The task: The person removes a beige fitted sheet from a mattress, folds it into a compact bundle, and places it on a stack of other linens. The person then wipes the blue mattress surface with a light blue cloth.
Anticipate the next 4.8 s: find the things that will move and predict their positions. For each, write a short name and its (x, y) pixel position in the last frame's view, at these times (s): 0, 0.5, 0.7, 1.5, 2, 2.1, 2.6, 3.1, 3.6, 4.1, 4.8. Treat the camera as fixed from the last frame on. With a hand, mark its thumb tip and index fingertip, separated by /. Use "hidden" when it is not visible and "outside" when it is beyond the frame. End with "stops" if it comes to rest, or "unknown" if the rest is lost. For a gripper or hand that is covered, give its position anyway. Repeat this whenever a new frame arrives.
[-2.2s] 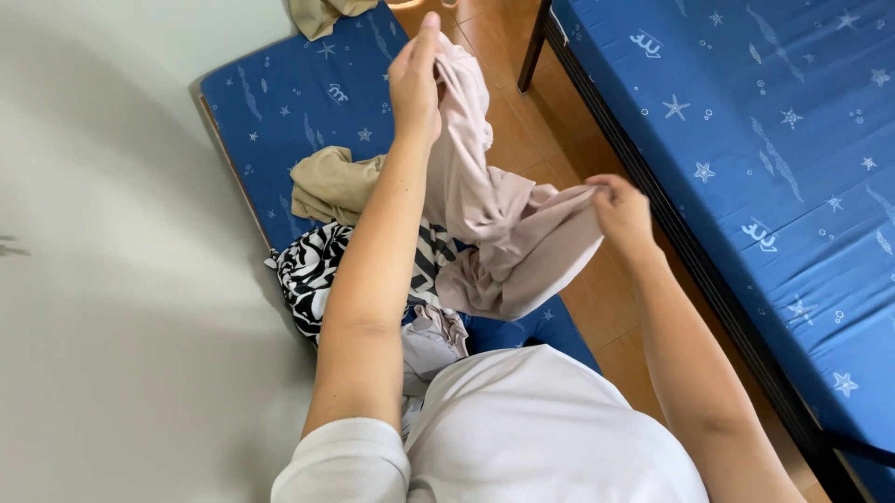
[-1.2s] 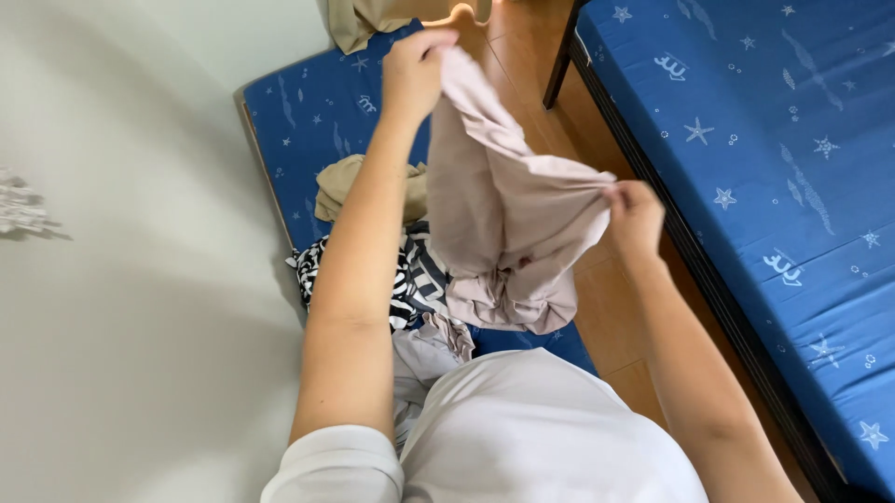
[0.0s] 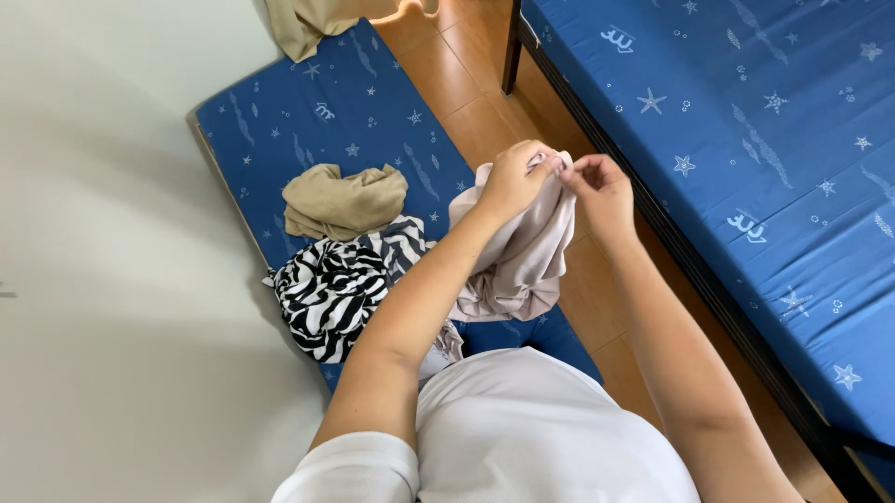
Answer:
pale pinkish-beige fitted sheet: (523, 245) (524, 218) (523, 214) (522, 249) (518, 224) (522, 221) (518, 224) (515, 232) (529, 220) (510, 234) (509, 208)
left hand: (561, 165)/(557, 159) (493, 118)/(491, 114) (465, 120)/(463, 118) (555, 168)/(555, 158) (479, 136)/(478, 129) (469, 134)/(467, 123) (552, 138)/(555, 107) (523, 154)/(528, 142) (471, 145)/(483, 142) (557, 169)/(550, 139) (458, 127)/(457, 116)
right hand: (563, 174)/(570, 171) (611, 181)/(600, 183) (628, 153)/(617, 155) (560, 175)/(560, 168) (618, 186)/(605, 166) (632, 161)/(619, 141) (570, 155)/(556, 145) (569, 196)/(561, 190) (642, 151)/(637, 149) (570, 146)/(565, 143) (612, 163)/(611, 157)

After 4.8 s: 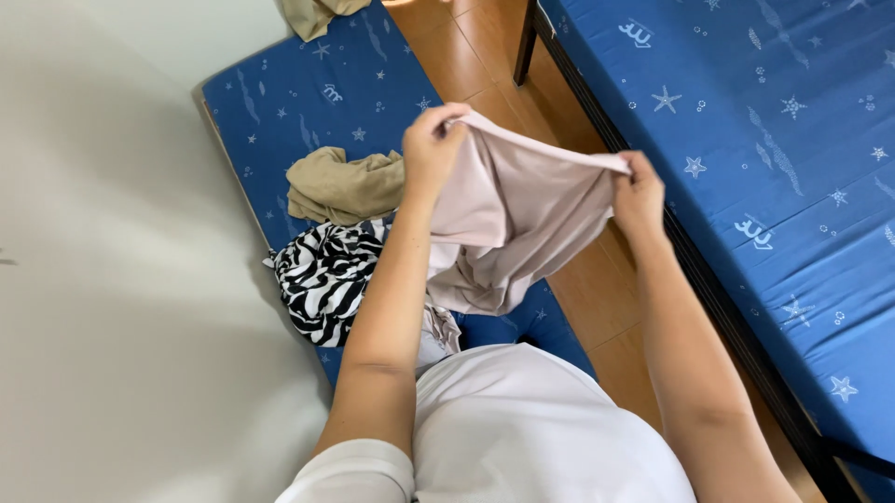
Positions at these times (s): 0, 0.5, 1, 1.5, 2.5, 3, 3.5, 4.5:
pale pinkish-beige fitted sheet: (512, 207) (509, 228) (498, 225) (506, 210) (495, 225) (504, 229) (500, 224) (495, 224)
left hand: (465, 125)/(465, 114) (532, 167)/(541, 153) (487, 141)/(491, 136) (441, 130)/(440, 123) (382, 64)/(375, 52) (506, 114)/(504, 91) (515, 135)/(516, 120) (505, 156)/(490, 155)
right hand: (616, 167)/(614, 161) (564, 160)/(561, 149) (555, 208)/(555, 205) (582, 195)/(593, 172) (643, 106)/(627, 80) (569, 150)/(550, 135) (533, 146)/(527, 140) (503, 134)/(515, 131)

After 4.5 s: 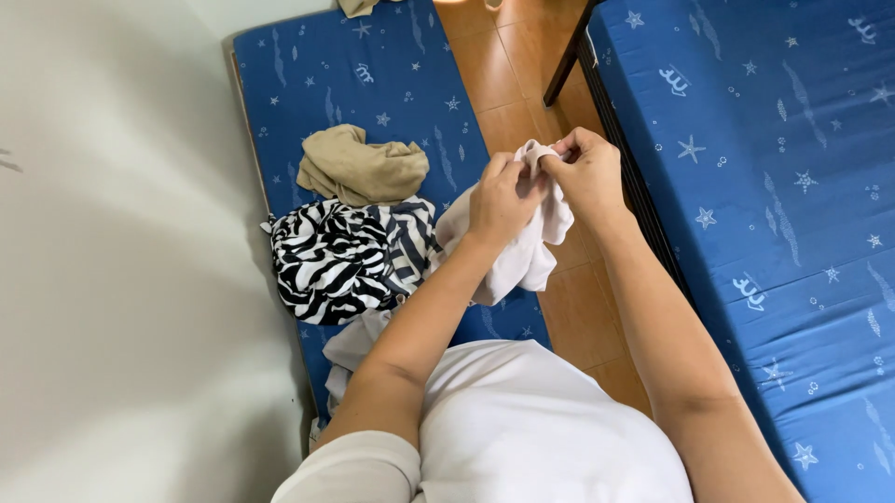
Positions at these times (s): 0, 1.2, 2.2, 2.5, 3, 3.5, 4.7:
pale pinkish-beige fitted sheet: (520, 245) (535, 229) (534, 248) (529, 238) (540, 233) (532, 238) (542, 244)
left hand: (544, 179)/(528, 176) (511, 168)/(514, 162) (537, 196)/(530, 182) (511, 174)/(510, 168) (538, 195)/(529, 167) (543, 197)/(545, 194) (528, 176)/(527, 175)
right hand: (547, 158)/(558, 157) (606, 169)/(619, 167) (559, 177)/(561, 167) (557, 177)/(564, 164) (567, 170)/(572, 142) (573, 183)/(573, 177) (566, 184)/(573, 172)

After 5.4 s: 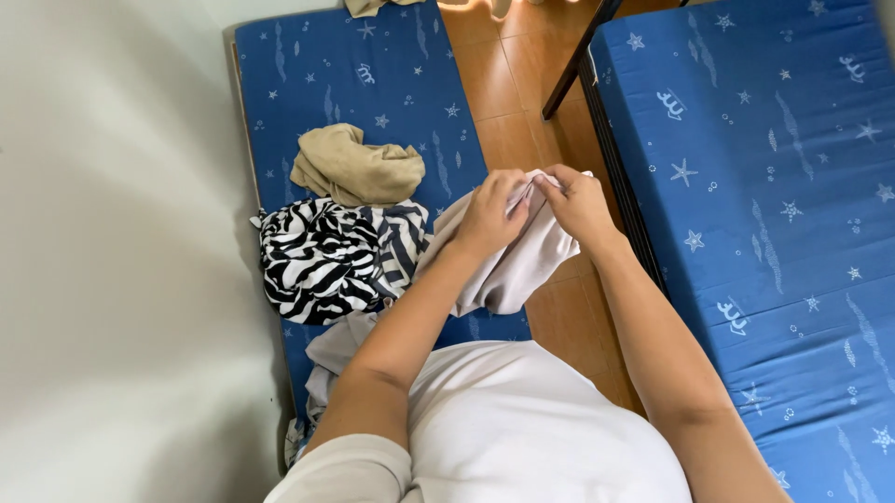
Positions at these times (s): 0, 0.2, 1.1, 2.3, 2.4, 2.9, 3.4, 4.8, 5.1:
pale pinkish-beige fitted sheet: (516, 251) (522, 249) (499, 248) (516, 236) (518, 232) (520, 235) (530, 238) (470, 225) (475, 211)
left hand: (525, 199)/(523, 178) (528, 210)/(520, 196) (512, 188)/(522, 181) (516, 198)/(522, 192) (509, 199)/(502, 179) (506, 189)/(504, 185) (528, 227)/(519, 219) (443, 204)/(446, 196) (477, 240)/(478, 226)
right hand: (535, 180)/(540, 178) (546, 168)/(552, 168) (523, 199)/(529, 168) (565, 178)/(566, 172) (567, 177)/(566, 171) (582, 174)/(586, 170) (591, 170)/(594, 168) (541, 163)/(535, 150) (552, 158)/(548, 146)

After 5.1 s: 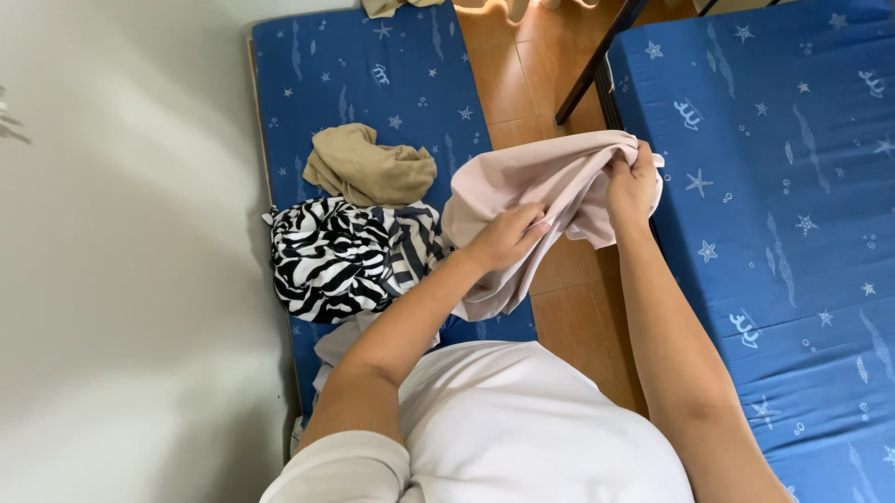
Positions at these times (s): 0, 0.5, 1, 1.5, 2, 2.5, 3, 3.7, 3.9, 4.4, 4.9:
pale pinkish-beige fitted sheet: (538, 198) (560, 215) (536, 194) (555, 199) (546, 211) (556, 204) (608, 204) (674, 258) (645, 278) (684, 265) (682, 272)
left hand: (545, 226)/(546, 212) (511, 262)/(515, 257) (448, 79)/(451, 85) (530, 147)/(536, 136) (623, 117)/(637, 80) (627, 117)/(628, 108) (606, 136)/(618, 124) (753, 206)/(753, 194) (753, 240)/(748, 236) (685, 181)/(687, 145) (638, 227)/(625, 190)
right hand: (619, 149)/(616, 137) (652, 162)/(657, 152) (651, 176)/(649, 167) (685, 136)/(686, 137) (638, 165)/(649, 156) (627, 213)/(631, 191) (817, 170)/(830, 162) outside/(830, 196) (722, 262)/(726, 243) (798, 292)/(796, 268) (781, 286)/(768, 258)

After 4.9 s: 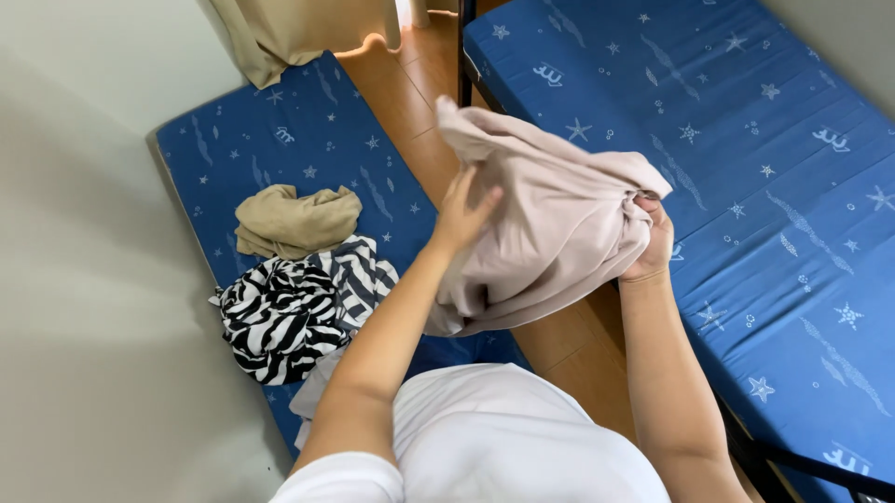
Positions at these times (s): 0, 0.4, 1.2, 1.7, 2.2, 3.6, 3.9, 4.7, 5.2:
pale pinkish-beige fitted sheet: (552, 217) (556, 239) (536, 233) (583, 243) (560, 243) (572, 268) (566, 258) (642, 195) (649, 211)
left hand: (497, 192)/(476, 162) (516, 206)/(549, 198) (571, 93)/(603, 135) (549, 236)/(560, 227) (597, 202)/(606, 207) (614, 201)/(620, 202) (602, 183)/(592, 176) (625, 196)/(620, 175) (582, 149)/(580, 122)
right hand: (637, 196)/(617, 175) (622, 177)/(596, 166) (573, 196)/(578, 176) (698, 175)/(694, 195) (592, 257)/(609, 222) (681, 262)/(646, 225) (680, 292)/(698, 288) (610, 225)/(712, 206) (668, 223)/(683, 202)

